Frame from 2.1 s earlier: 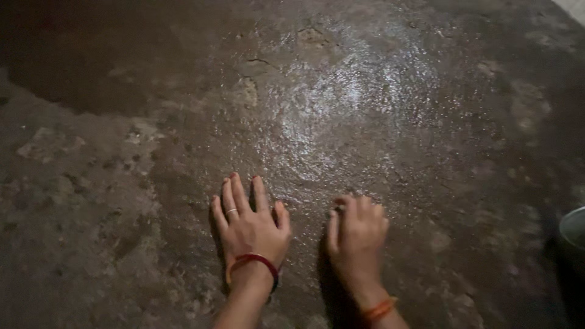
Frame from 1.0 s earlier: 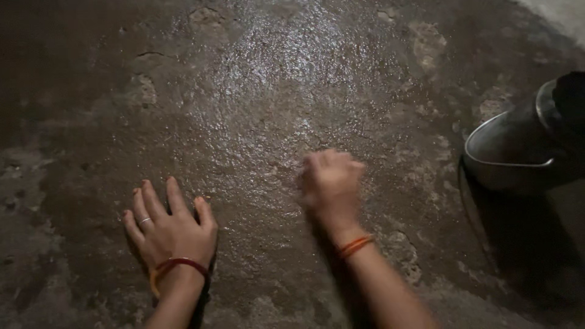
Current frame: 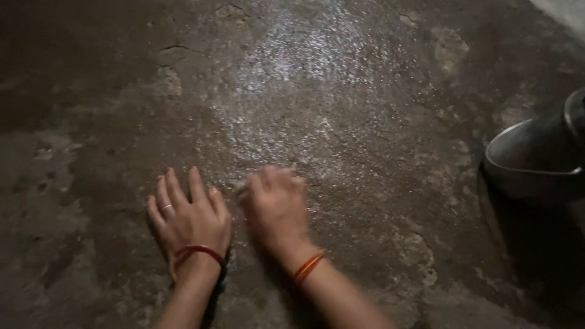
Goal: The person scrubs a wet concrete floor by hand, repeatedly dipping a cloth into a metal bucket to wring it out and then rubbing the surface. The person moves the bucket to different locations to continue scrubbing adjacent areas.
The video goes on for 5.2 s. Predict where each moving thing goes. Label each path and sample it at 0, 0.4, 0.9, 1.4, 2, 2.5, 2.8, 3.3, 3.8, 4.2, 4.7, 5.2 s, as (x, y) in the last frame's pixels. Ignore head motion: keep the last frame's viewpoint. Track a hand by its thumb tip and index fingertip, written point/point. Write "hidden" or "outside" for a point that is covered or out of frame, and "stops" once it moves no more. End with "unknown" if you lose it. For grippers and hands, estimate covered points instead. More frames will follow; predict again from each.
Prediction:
small wet grey-brown cloth: (245, 189) (314, 160) hidden hidden hidden hidden hidden (137, 219) (433, 79) (575, 130) hidden hidden
left hand: (212, 190)/(189, 169) (96, 218)/(60, 201) (39, 254)/(8, 239) (49, 260)/(22, 248) (57, 264)/(22, 246) (63, 259)/(27, 243) (63, 253)/(24, 244) (109, 211)/(102, 195) (416, 76)/(402, 80) (575, 103)/(570, 88) (480, 147)/(476, 136) (452, 170)/(448, 160)
right hand: (247, 198)/(254, 186) (299, 162)/(308, 156) (104, 306)/(107, 298) (65, 173)/(59, 162) (70, 207)/(63, 195) (71, 242)/(74, 224) (77, 249)/(75, 234) (148, 236)/(123, 211) (460, 41)/(446, 83) outside (524, 109)/(490, 142) (468, 121)/(454, 130)

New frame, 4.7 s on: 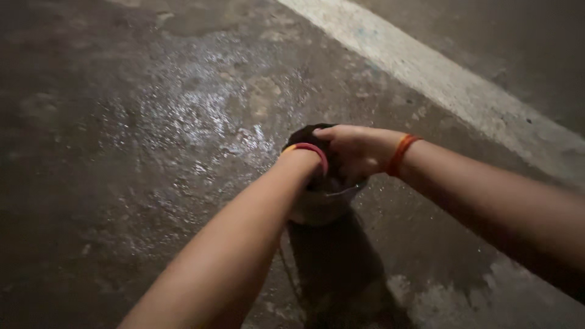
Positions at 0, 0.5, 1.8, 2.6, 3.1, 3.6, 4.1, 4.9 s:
small wet grey-brown cloth: hidden hidden (193, 143) (198, 147) (190, 133) (196, 134) (205, 138) (222, 147)
left hand: (318, 169)/(319, 159) (295, 194)/(298, 185) (185, 159)/(196, 141) (182, 96)/(203, 120) (147, 79)/(208, 98) (169, 94)/(177, 114) (178, 92)/(190, 112) (209, 164)/(206, 108)
right hand: (313, 136)/(304, 167) (295, 150)/(293, 158) (206, 171)/(193, 166) (202, 154)/(200, 154) (156, 75)/(165, 81) (189, 102)/(177, 146) (200, 104)/(175, 125) (207, 140)/(191, 140)

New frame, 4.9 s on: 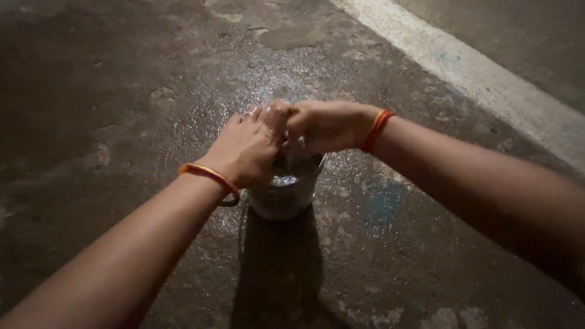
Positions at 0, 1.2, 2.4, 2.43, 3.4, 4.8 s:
small wet grey-brown cloth: (289, 146) (334, 109) (354, 151) (351, 156) hidden hidden
left hand: (273, 160)/(279, 113) (333, 130)/(324, 102) (344, 193)/(337, 168) (344, 194)/(337, 168) (355, 198)/(340, 159) (355, 189)/(347, 160)
right hand: (280, 137)/(267, 137) (336, 132)/(325, 98) (348, 158)/(344, 139) (347, 163)/(342, 146) (329, 212)/(326, 207) (376, 173)/(383, 166)

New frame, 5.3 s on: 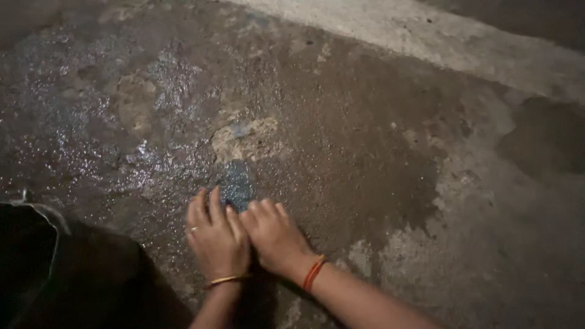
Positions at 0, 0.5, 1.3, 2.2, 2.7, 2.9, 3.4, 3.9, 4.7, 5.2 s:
left hand: (231, 206)/(212, 188) (250, 192)/(220, 174) (263, 194)/(235, 174) (280, 261)/(253, 232) (286, 259)/(263, 232) (284, 260)/(262, 231) (278, 255)/(256, 229) (277, 258)/(254, 232) (276, 260)/(253, 234) (264, 260)/(249, 236)
right hand: (254, 232)/(246, 220) (303, 172)/(310, 164) (321, 174)/(327, 170) (322, 239)/(322, 233) (372, 180)/(376, 172) (340, 275)/(337, 278) (369, 218)/(375, 208) (362, 233)/(366, 229) (351, 158)/(360, 150) (309, 301)/(307, 282)

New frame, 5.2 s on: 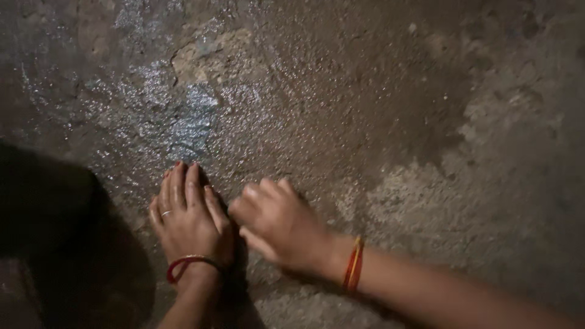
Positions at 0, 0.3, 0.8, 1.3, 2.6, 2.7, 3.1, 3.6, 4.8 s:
small wet grey-brown cloth: hidden hidden hidden hidden (235, 97) (238, 103) (241, 105) (243, 109) hidden
left hand: (209, 191)/(192, 166) (173, 196)/(169, 180) (158, 224)/(145, 200) (156, 228)/(144, 200) (199, 135)/(160, 124) (197, 134)/(158, 123) (199, 134)/(162, 123) (203, 139)/(170, 127) (204, 136)/(169, 120)
right hand: (245, 232)/(240, 212) (244, 171)/(253, 155) (223, 261)/(222, 259) (210, 202)/(189, 197) (236, 101)/(239, 99) (232, 104)/(237, 97) (233, 104)/(239, 100) (238, 106)/(241, 92) (230, 140)/(232, 117)

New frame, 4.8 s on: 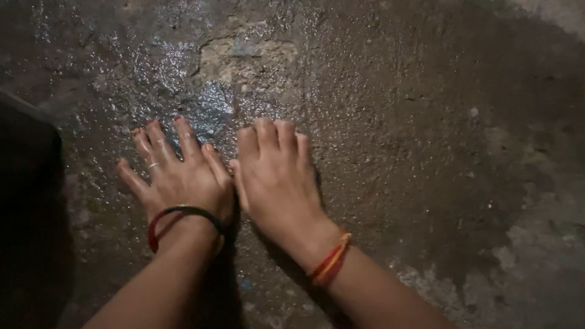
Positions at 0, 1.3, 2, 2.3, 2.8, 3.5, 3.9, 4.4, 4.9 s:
small wet grey-brown cloth: hidden (274, 150) (271, 137) (268, 125) (266, 153) (258, 116) (242, 120) (334, 88) (335, 82)
left hand: (207, 146)/(176, 115) (216, 143)/(184, 109) (218, 149)/(186, 114) (220, 150)/(188, 115) (222, 148)/(188, 112) (223, 146)/(189, 109) (225, 150)/(192, 114) (227, 153)/(194, 116) (309, 128)/(270, 101)
right hand: (234, 163)/(246, 140) (267, 155)/(284, 136) (272, 147)/(272, 128) (274, 134)/(269, 119) (283, 162)/(267, 148) (263, 121)/(257, 105) (242, 125)/(236, 106) (341, 93)/(335, 79) (342, 85)/(332, 66)

